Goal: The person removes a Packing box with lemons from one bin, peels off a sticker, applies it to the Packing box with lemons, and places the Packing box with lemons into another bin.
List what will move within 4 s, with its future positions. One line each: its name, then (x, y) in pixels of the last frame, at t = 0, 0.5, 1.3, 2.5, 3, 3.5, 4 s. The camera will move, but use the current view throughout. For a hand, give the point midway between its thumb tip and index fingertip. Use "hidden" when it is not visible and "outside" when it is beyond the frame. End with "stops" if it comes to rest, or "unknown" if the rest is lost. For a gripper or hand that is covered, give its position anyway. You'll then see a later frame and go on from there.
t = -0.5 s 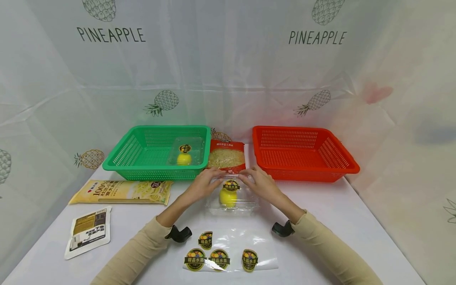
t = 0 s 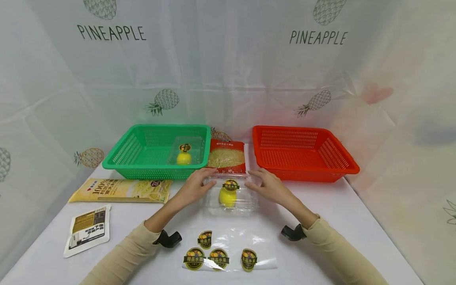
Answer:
clear plastic box with lemon and sticker: (231, 195) (231, 194) (231, 194) (223, 175) (208, 161) (190, 153) (179, 149)
left hand: (217, 177) (210, 184) (207, 188) (197, 168) (180, 155) (160, 147) (147, 143)
right hand: (248, 180) (255, 186) (255, 189) (248, 169) (233, 152) (213, 139) (199, 134)

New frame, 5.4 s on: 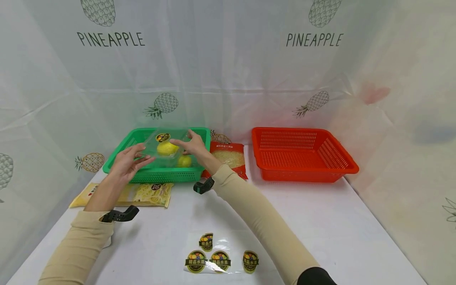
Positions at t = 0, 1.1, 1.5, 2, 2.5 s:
clear plastic box with lemon and sticker: (165, 147) (158, 148) (155, 148) (153, 151) (154, 152)
left hand: (141, 145) (137, 145) (135, 143) (132, 148) (133, 152)
right hand: (179, 134) (167, 144) (163, 146) (161, 151) (163, 155)

